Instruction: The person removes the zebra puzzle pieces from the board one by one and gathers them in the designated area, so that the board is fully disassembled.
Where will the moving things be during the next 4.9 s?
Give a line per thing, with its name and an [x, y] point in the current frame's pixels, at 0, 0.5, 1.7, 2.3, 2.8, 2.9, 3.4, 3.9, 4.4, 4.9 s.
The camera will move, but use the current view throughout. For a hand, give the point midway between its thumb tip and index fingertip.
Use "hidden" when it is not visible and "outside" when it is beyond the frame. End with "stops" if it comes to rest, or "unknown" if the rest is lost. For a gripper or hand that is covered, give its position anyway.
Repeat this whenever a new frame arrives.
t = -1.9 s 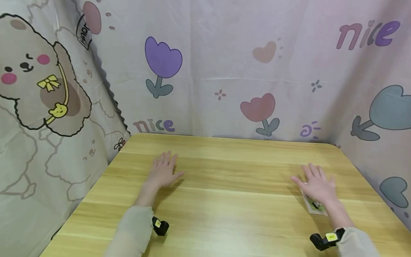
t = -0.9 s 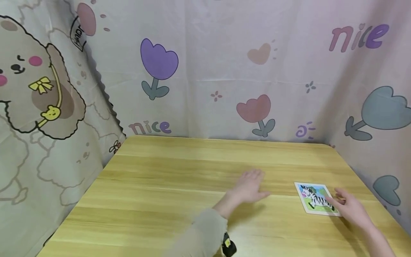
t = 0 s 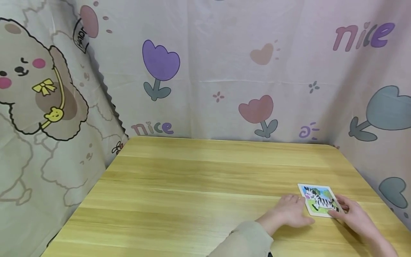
square wooden puzzle board: [321, 201] [311, 198] [252, 182] [231, 190] [228, 195] stops
blue zebra head puzzle piece: [308, 190] [298, 188] [243, 174] [222, 181] [220, 186] stops
zebra mane and tree puzzle piece: [316, 191] [307, 190] [250, 175] [230, 181] [227, 186] stops
blue and green corner puzzle piece: [326, 193] [316, 191] [258, 176] [239, 183] [236, 187] stops
pink zebra muzzle puzzle piece: [311, 198] [300, 195] [244, 180] [222, 188] [219, 192] stops
striped zebra body puzzle piece: [320, 201] [310, 198] [252, 182] [231, 190] [227, 194] stops
zebra rump and tail puzzle piece: [329, 201] [319, 199] [259, 183] [239, 191] stops
left hand: [310, 211] [304, 207] [241, 188] [217, 198] unknown
right hand: [331, 204] [323, 203] [260, 192] [240, 202] [238, 209] [238, 209] [238, 206] [230, 186] [215, 187] [215, 187]

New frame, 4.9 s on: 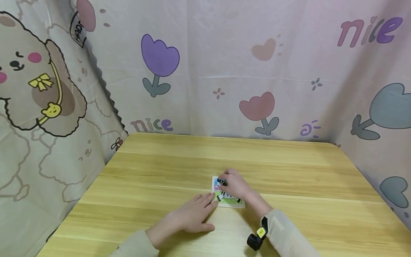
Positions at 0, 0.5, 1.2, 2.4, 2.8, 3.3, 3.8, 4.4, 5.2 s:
blue zebra head puzzle piece: [219, 183] [220, 180] [240, 173] [255, 172] stops
right hand: [214, 185] [214, 184] [237, 172] [254, 170] [250, 169] [225, 181] [218, 184] [217, 185] [220, 181]

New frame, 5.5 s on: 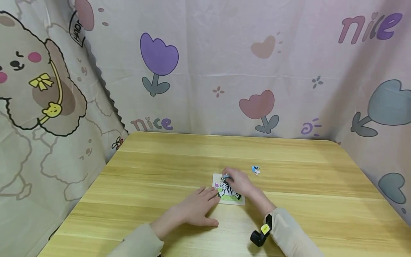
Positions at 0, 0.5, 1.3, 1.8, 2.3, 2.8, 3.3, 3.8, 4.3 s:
zebra mane and tree puzzle piece: [227, 178] [228, 178] [238, 170] [264, 169] [268, 170] stops
right hand: [220, 179] [220, 180] [232, 171] [262, 169] [266, 170] [266, 169] [265, 167] [242, 173] [234, 183]

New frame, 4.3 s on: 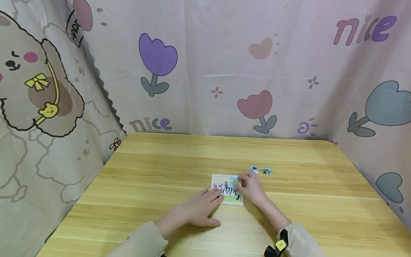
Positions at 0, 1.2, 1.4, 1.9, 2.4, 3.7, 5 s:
blue and green corner puzzle piece: [234, 181] [235, 178] [244, 175] [278, 169] stops
right hand: [232, 184] [235, 179] [244, 175] [278, 170] [280, 172] [222, 181] [218, 187]

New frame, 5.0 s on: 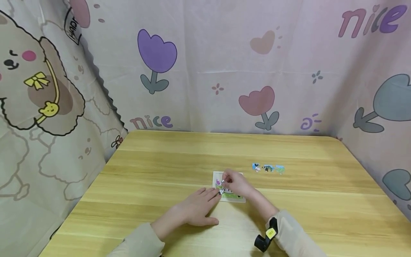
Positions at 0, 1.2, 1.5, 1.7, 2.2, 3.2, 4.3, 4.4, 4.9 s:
pink zebra muzzle puzzle piece: [220, 183] [257, 177] stops
striped zebra body puzzle piece: [228, 189] [228, 189] [228, 189] [228, 189] [228, 189] [228, 183] [231, 180] stops
right hand: [219, 185] [257, 178] [258, 177] [257, 176] [229, 181] [225, 188] [230, 181] stops

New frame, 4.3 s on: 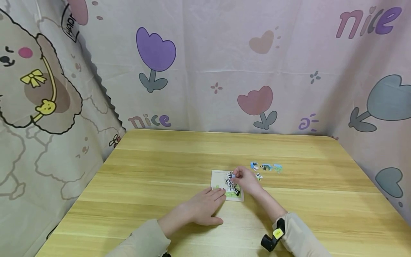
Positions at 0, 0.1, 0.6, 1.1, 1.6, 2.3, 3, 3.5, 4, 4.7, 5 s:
striped zebra body puzzle piece: [231, 179] [231, 179] [231, 179] [243, 172] [275, 177] [274, 179] [268, 179] stops
zebra rump and tail puzzle piece: [235, 187] [235, 187] [235, 187] [235, 187] [235, 187] [235, 187] [235, 187] [233, 184] [234, 184] [236, 180] [246, 179]
right hand: [229, 180] [229, 180] [230, 181] [242, 175] [273, 178] [274, 180] [237, 180] [231, 186] [232, 187] [235, 182] [245, 181]

